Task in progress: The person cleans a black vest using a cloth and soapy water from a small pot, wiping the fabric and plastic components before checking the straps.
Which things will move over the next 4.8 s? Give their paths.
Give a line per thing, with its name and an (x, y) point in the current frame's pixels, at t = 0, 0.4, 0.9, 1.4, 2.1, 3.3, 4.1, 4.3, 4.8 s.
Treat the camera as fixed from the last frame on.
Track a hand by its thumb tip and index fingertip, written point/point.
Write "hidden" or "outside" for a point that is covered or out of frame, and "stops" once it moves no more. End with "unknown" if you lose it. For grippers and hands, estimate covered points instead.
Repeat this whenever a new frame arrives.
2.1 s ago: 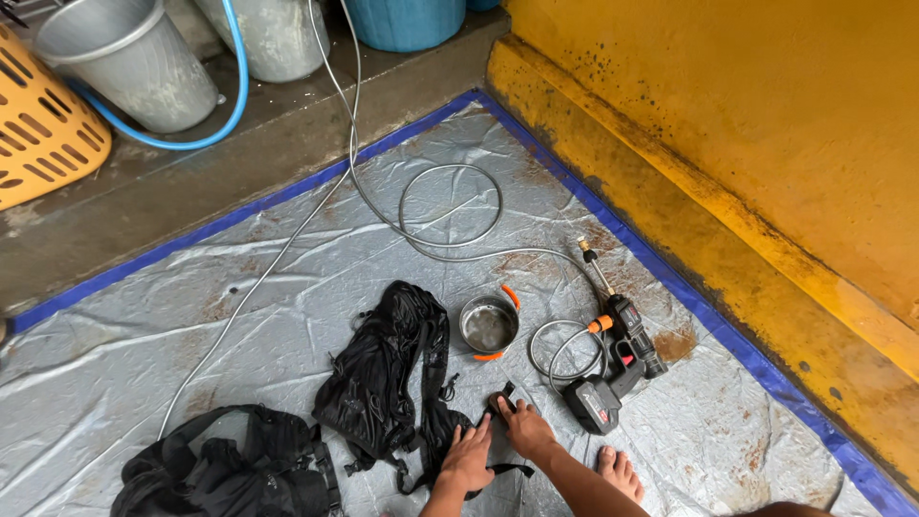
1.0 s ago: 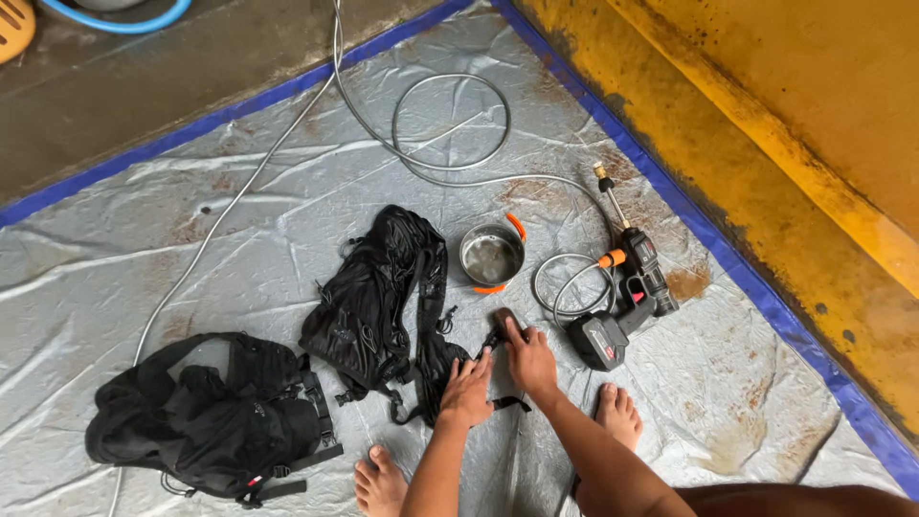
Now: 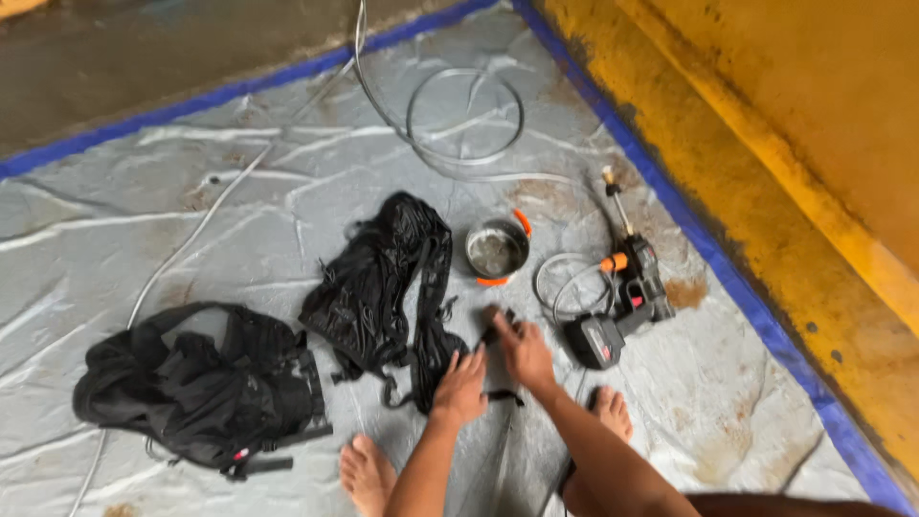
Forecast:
brown wooden scrub brush: (500, 323) (499, 329) (494, 336) (496, 336) (524, 319) (526, 353) (470, 361) (471, 368) (499, 328)
left hand: (487, 395)/(484, 359) (489, 394)/(487, 353) (489, 398)/(488, 355) (492, 394)/(489, 350) (495, 391)/(492, 351) (506, 334)/(502, 313) (445, 395)/(435, 390) (458, 390)/(446, 371) (471, 386)/(475, 350)
right hand: (504, 342)/(495, 316) (499, 347)/(497, 320) (504, 350)/(488, 326) (503, 350)/(489, 332) (523, 335)/(518, 310) (520, 375)/(525, 343) (468, 386)/(464, 353) (474, 388)/(464, 363) (504, 341)/(489, 325)

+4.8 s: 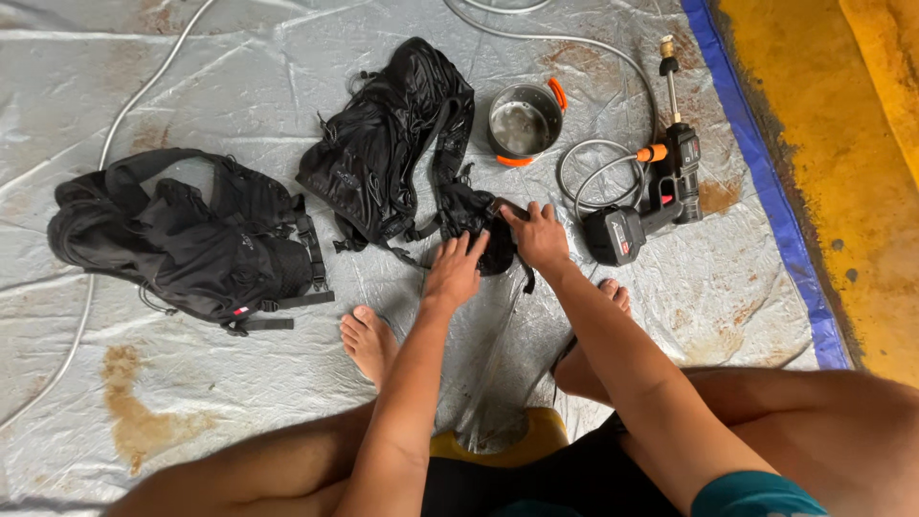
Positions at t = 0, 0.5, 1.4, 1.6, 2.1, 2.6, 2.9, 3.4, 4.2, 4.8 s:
brown wooden scrub brush: (510, 215) (498, 224) (498, 234) (494, 238) (493, 291) stops
left hand: (477, 271)/(485, 234) (460, 290)/(468, 264) (455, 292)/(468, 265) (455, 294)/(468, 265) (473, 269)/(459, 254) (500, 261)/(498, 241) (482, 258)/(480, 238) (485, 253)/(482, 247) (470, 236)/(463, 234) (478, 251)/(480, 242)
right hand: (515, 229)/(501, 210) (498, 241)/(491, 218) (499, 254)/(493, 234) (499, 256)/(489, 233) (496, 304)/(507, 261) (531, 242)/(533, 235) (533, 232)/(533, 224) (497, 270)/(500, 265) (473, 257)/(480, 234) (497, 262)/(499, 252)

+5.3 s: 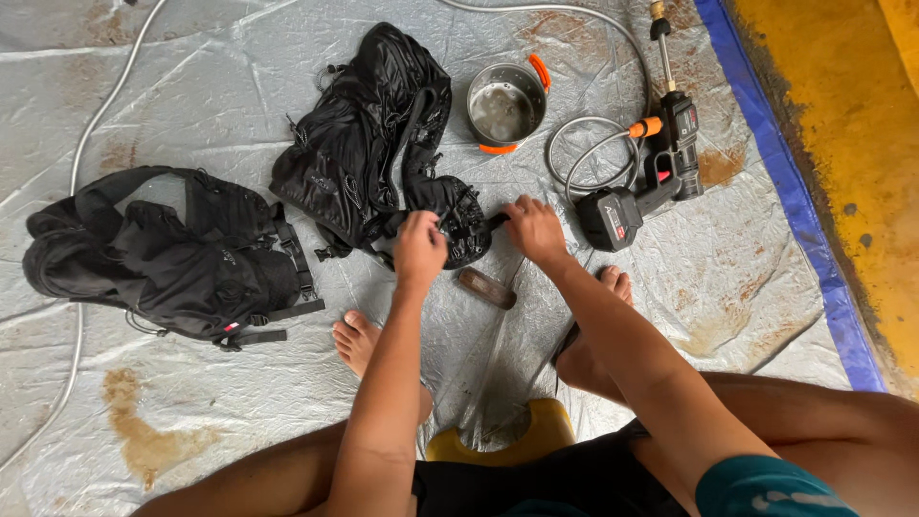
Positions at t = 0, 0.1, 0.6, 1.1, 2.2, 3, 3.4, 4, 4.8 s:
brown wooden scrub brush: (487, 289) (487, 289) (517, 178) (505, 113) (488, 207) (497, 194) (476, 208) (493, 201) (486, 201)
left hand: (435, 231)/(437, 222) (464, 237)/(474, 225) (474, 221)/(478, 199) (474, 220)/(477, 193) (467, 242)/(472, 213) (445, 263)/(442, 232) (438, 266)/(439, 237) (451, 255)/(447, 225) (438, 269)/(439, 238)
right hand: (507, 223)/(506, 212) (490, 276)/(495, 257) (518, 197)/(529, 180) (499, 132)/(496, 113) (493, 227)/(483, 202) (496, 214)/(495, 187) (475, 231)/(473, 201) (497, 213)/(500, 191) (487, 220)/(484, 194)

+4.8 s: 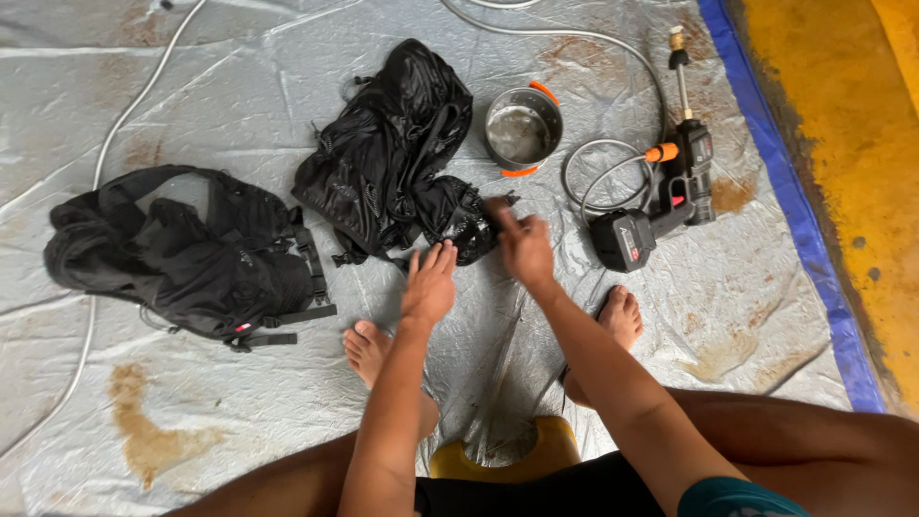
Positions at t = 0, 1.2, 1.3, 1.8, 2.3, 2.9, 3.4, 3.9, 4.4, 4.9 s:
brown wooden scrub brush: (503, 217) (507, 216) (509, 208) (490, 229) (504, 275) (513, 280) (513, 280) (490, 257) stops
left hand: (450, 281)/(453, 251) (456, 283)/(455, 251) (456, 280)/(455, 250) (454, 278)/(456, 251) (457, 259)/(457, 258) (499, 250)/(494, 225) (483, 273)/(489, 247) (472, 283)/(475, 259) stops
right hand: (502, 235)/(501, 210) (506, 233)/(499, 207) (507, 225)/(503, 198) (496, 246)/(484, 223) (493, 287)/(507, 249) (538, 195)/(545, 205) (506, 240)/(530, 233) (488, 276)/(488, 251) (486, 278)/(483, 256) (494, 276)/(492, 254)

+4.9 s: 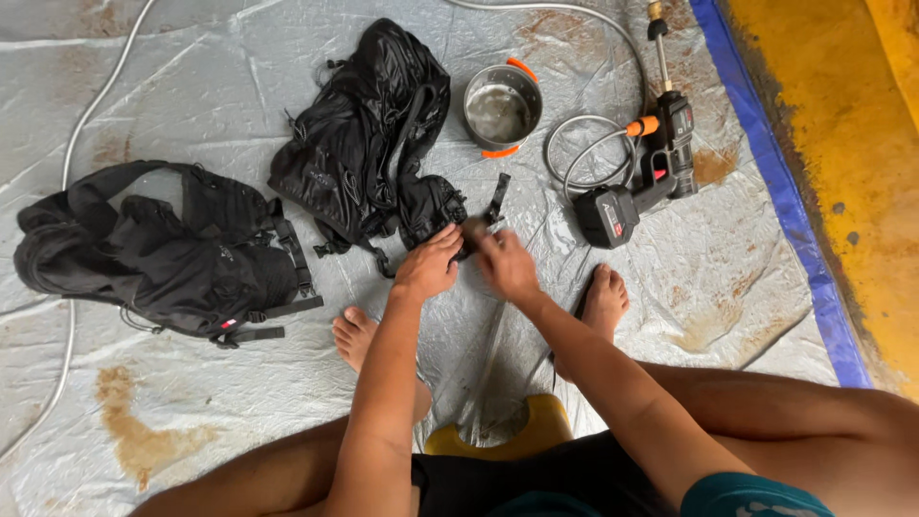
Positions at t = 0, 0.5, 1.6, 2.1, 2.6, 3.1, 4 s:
brown wooden scrub brush: (478, 238) (504, 208) (486, 223) (510, 193) (503, 198) (489, 223) (503, 226)
left hand: (455, 265)/(463, 239) (474, 270)/(476, 224) (474, 274)/(475, 233) (474, 272)/(476, 230) (473, 271)/(477, 229) (471, 270)/(475, 227) (450, 245)/(450, 238)
right hand: (479, 256)/(476, 234) (504, 227)/(502, 203) (494, 242)/(480, 227) (516, 209)/(507, 186) (511, 224)/(503, 199) (499, 237)/(480, 215) (488, 256)/(490, 223)

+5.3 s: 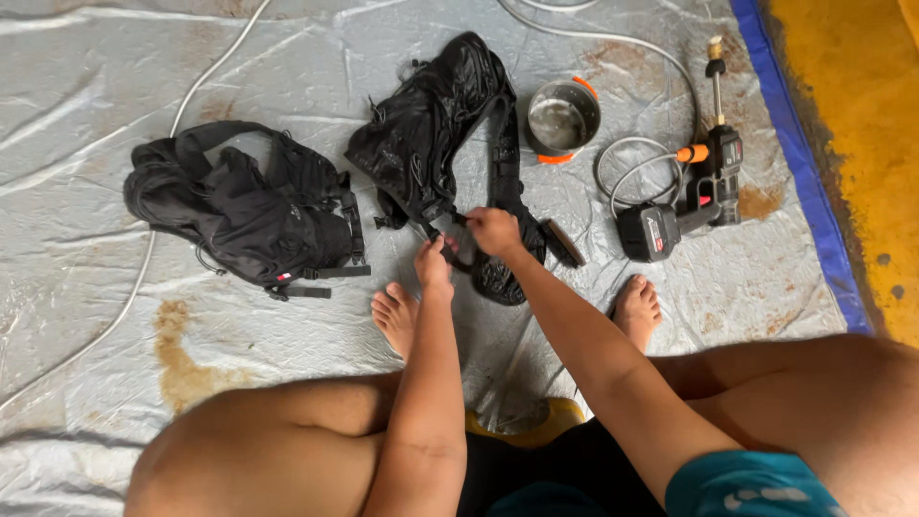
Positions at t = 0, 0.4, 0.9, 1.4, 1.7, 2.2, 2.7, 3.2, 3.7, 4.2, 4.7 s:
wet black vest: (438, 149) (446, 154) (460, 162) (461, 166) (459, 161) (463, 159) (458, 161) stops
left hand: (444, 233)/(443, 232) (481, 205)/(494, 215) (506, 210)/(496, 208) (514, 213)/(511, 194) (514, 213)/(511, 199) (504, 209)/(498, 201) (504, 207)/(497, 200) (501, 221)/(490, 206) (498, 219)/(490, 212) stops
right hand: (468, 219)/(466, 215) (511, 221)/(504, 218) (521, 223)/(516, 213) (525, 205)/(515, 197) (516, 209)/(513, 198) (500, 220)/(503, 202) (504, 225)/(507, 208) stops

